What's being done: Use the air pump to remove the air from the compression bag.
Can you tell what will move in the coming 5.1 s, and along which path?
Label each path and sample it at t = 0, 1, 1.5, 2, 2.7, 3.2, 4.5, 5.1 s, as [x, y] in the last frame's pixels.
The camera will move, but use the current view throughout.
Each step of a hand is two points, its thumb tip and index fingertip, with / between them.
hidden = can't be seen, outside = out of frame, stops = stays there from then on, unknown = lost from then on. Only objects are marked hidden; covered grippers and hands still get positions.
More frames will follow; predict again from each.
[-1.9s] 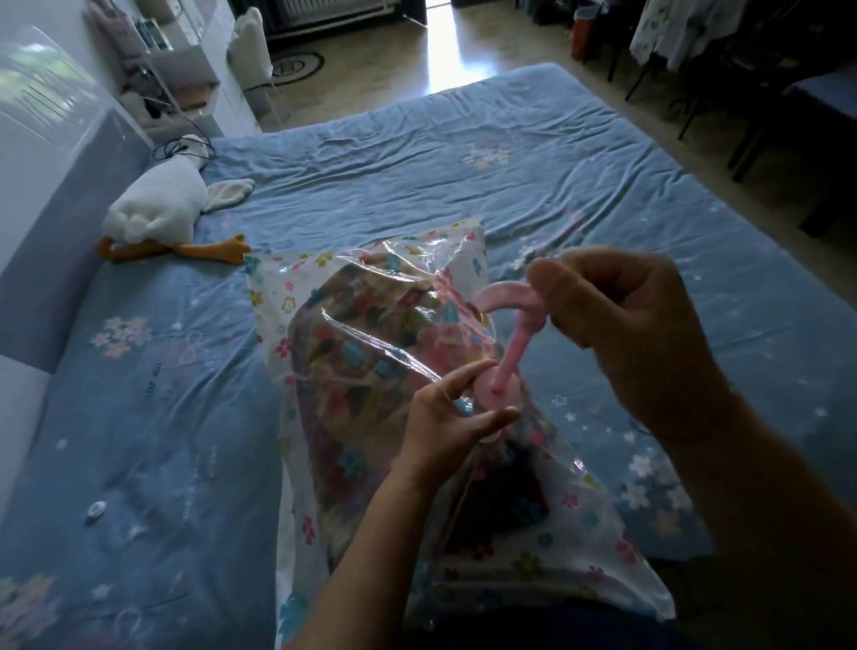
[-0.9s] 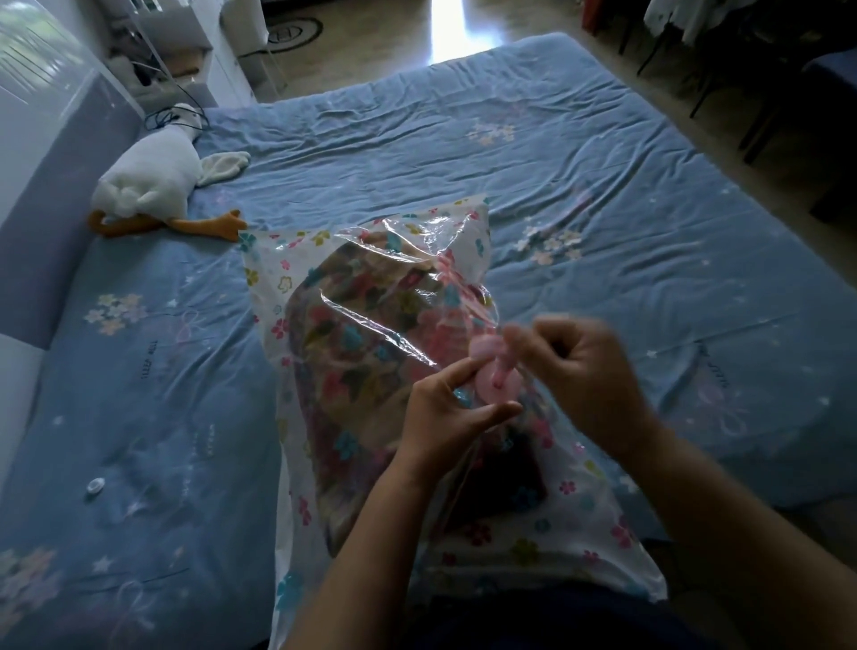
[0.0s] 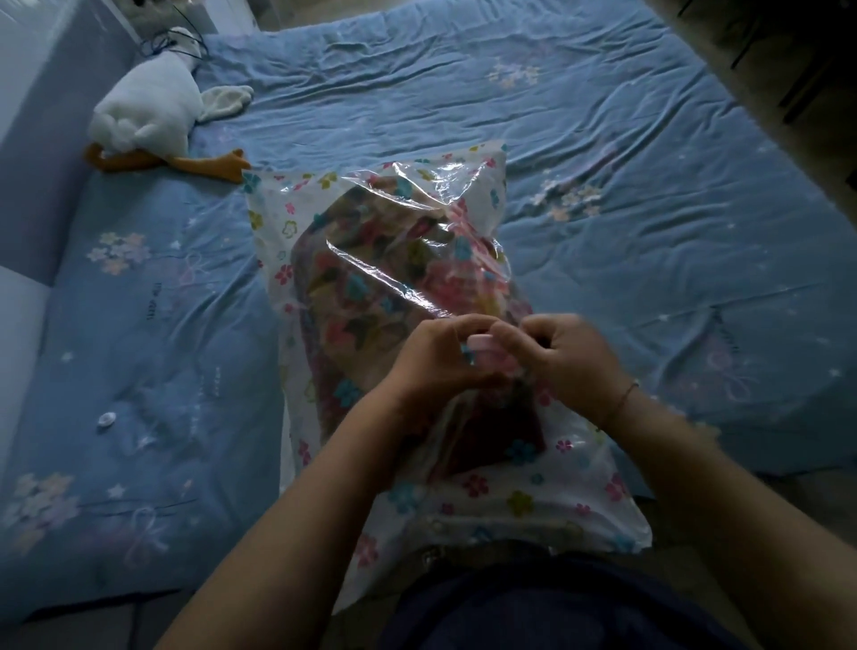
pink hand air pump: [495, 357] [499, 333] [494, 342] [498, 343] [505, 349] [512, 359] [482, 327] [431, 321]
left hand: [510, 376]/[504, 334] [510, 362]/[499, 311] [508, 366]/[497, 313] [506, 364]/[495, 315] [512, 376]/[501, 328] [517, 380]/[504, 330] [480, 292]/[454, 268] [437, 316]/[424, 328]
right hand: [492, 320]/[532, 363] [522, 245]/[528, 301] [547, 192]/[539, 270] [525, 216]/[538, 279] [503, 304]/[539, 341] [528, 278]/[575, 335] [501, 354]/[507, 305] [472, 344]/[475, 335]

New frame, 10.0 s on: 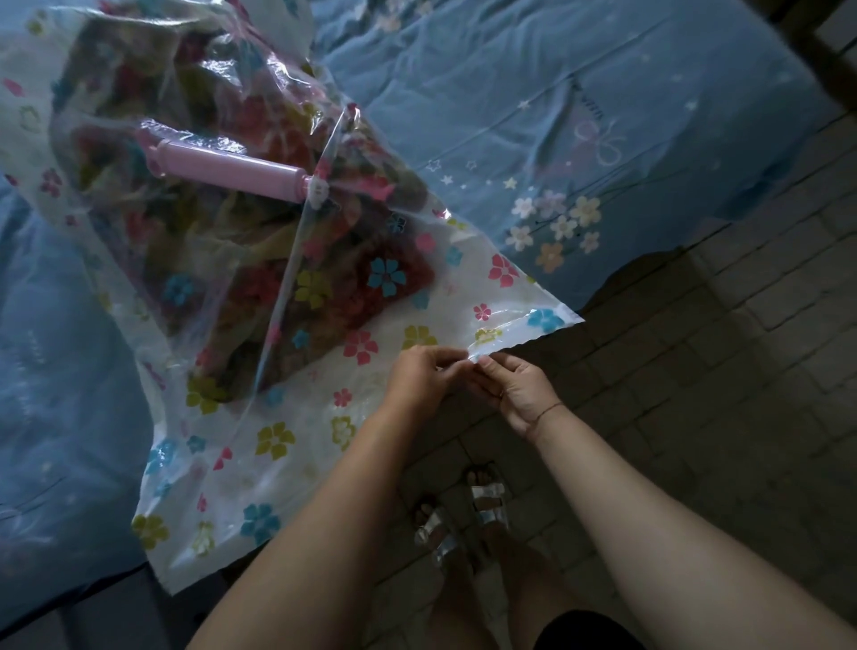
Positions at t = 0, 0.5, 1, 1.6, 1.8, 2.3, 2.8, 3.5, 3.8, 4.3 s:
flower-print compression bag with blankets: [244, 225] [243, 226] [242, 225] [243, 225] [241, 224] [257, 224] [270, 218] stops
left hand: [469, 362]/[464, 351] [472, 374]/[463, 361] [458, 353]/[456, 357] [476, 391]/[473, 389] [500, 371]/[498, 379] [570, 318]/[578, 330] [572, 320]/[568, 326] [511, 358]/[512, 365] [475, 377]/[477, 383] [472, 369]/[472, 380]
right hand: [478, 358]/[475, 353] [479, 367]/[473, 363] [485, 382]/[482, 381] [554, 317]/[539, 321] [576, 309]/[565, 315] [571, 326]/[575, 332] [564, 316]/[572, 327] [570, 304]/[577, 315] [570, 307]/[571, 317] [474, 368]/[482, 373]

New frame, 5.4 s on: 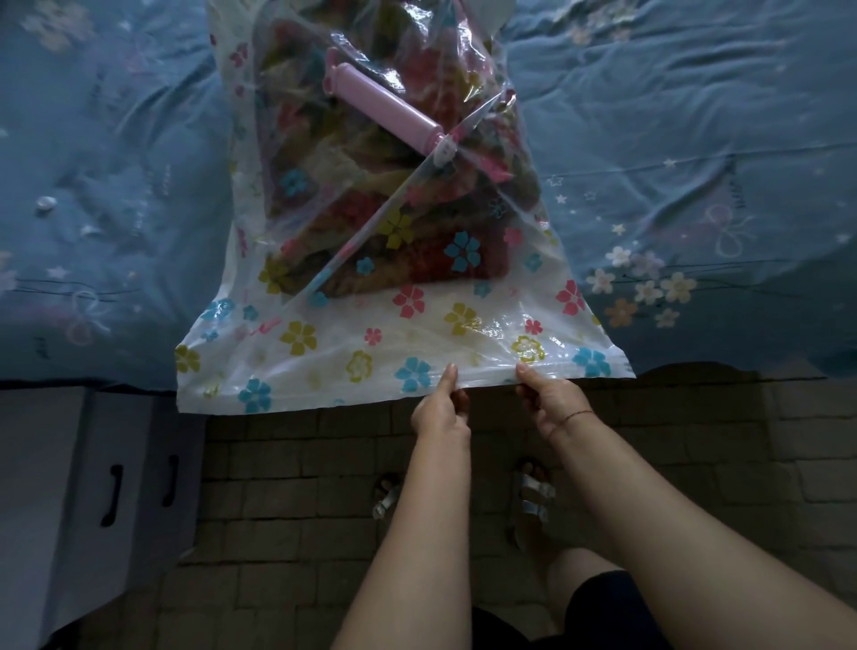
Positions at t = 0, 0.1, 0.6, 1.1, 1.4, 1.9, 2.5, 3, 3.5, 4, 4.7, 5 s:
pink hand air pump: [387, 110] [387, 110] [387, 110] [387, 110] [387, 110] [387, 110] [387, 110] [387, 110] [387, 110] [387, 110] [384, 103] [411, 43]
flower-print compression bag with blankets: [391, 155] [391, 154] [392, 156] [388, 154] [391, 154] [389, 156] [387, 157] [387, 158] [374, 149] stops
left hand: [463, 367]/[454, 378] [446, 370]/[437, 380] [365, 381]/[360, 390] [348, 377]/[348, 386] [334, 385]/[325, 393] [239, 395]/[233, 402] [198, 399]/[194, 408] [179, 397]/[177, 401] [149, 384]/[166, 405] [262, 206]/[261, 211] [357, 65]/[392, 111] [397, 1]/[402, 31]
right hand: [514, 364]/[521, 369] [515, 364]/[522, 370] [519, 368]/[526, 370] [358, 379]/[356, 388] [363, 385]/[366, 389] [382, 388]/[386, 391] [389, 389]/[393, 390] [389, 386]/[395, 388] [389, 388]/[395, 404] [422, 206]/[433, 210] [411, 109]/[431, 101] outside/[430, 19]

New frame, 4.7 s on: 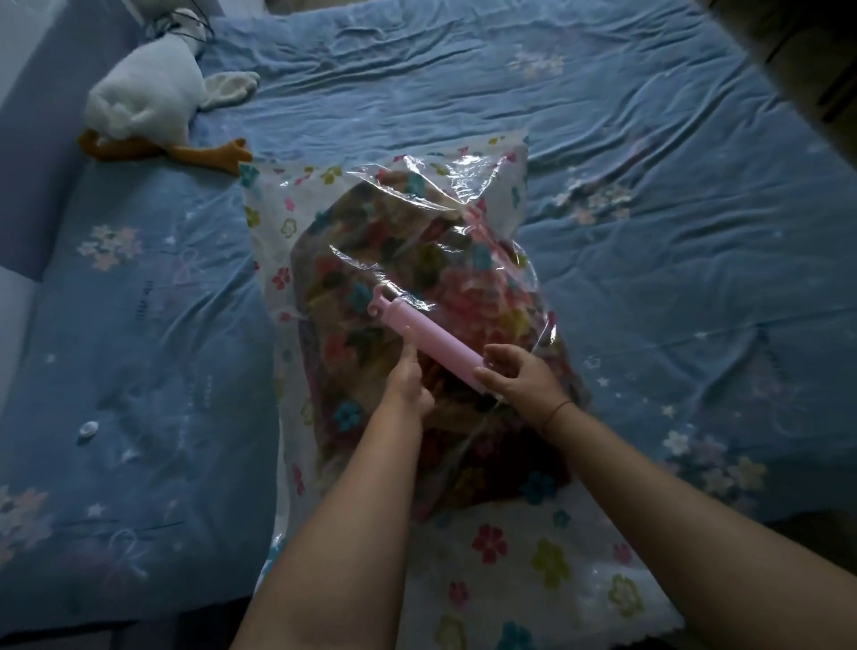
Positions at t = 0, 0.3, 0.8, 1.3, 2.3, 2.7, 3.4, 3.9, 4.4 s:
pink hand air pump: [435, 346] [474, 334] [549, 374] [559, 374] [577, 370] [571, 373] [569, 372] [568, 383] [568, 383]
left hand: [410, 321]/[439, 341] [462, 310]/[457, 306] [571, 394]/[556, 338] [591, 397]/[573, 337] [575, 393]/[556, 326] [568, 394]/[541, 331] [581, 397]/[549, 335] [572, 404]/[543, 340] [572, 401]/[552, 338]
right hand: [472, 372]/[483, 348] [501, 309]/[490, 313] [549, 330]/[579, 348] [571, 335]/[596, 366] [744, 184]/[724, 288] [725, 192]/[748, 321] [617, 289]/[640, 359] [700, 208]/[686, 318] [660, 241]/[672, 339]

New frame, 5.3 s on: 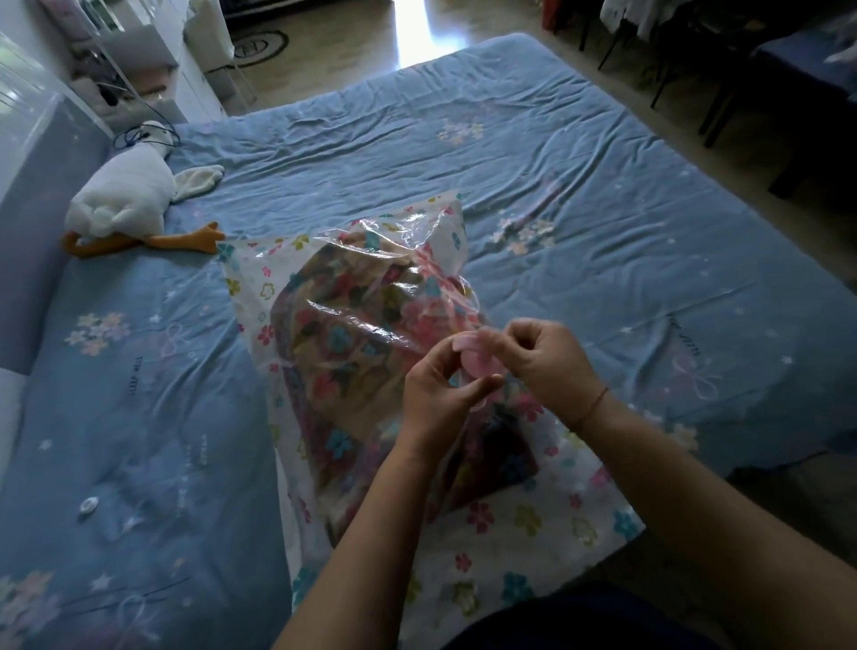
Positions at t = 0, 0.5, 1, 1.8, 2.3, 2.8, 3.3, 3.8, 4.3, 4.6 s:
pink hand air pump: [478, 363] [480, 360] [479, 355] [480, 352] [479, 352] [482, 349] [475, 353] [480, 352] [477, 345] [474, 352]
left hand: [499, 381]/[478, 340] [497, 381]/[473, 339] [495, 376]/[469, 334] [498, 374]/[473, 329] [498, 374]/[475, 329] [500, 373]/[476, 330] [497, 371]/[473, 333] [499, 372]/[475, 329] [497, 368]/[469, 321] [493, 370]/[469, 331]
right hand: [475, 323]/[505, 360] [474, 315]/[504, 356] [488, 245]/[519, 300] [493, 247]/[516, 305] [499, 216]/[513, 285] [480, 267]/[496, 308] [465, 315]/[496, 351] [476, 304]/[503, 347] [491, 230]/[514, 292] [464, 312]/[499, 351]

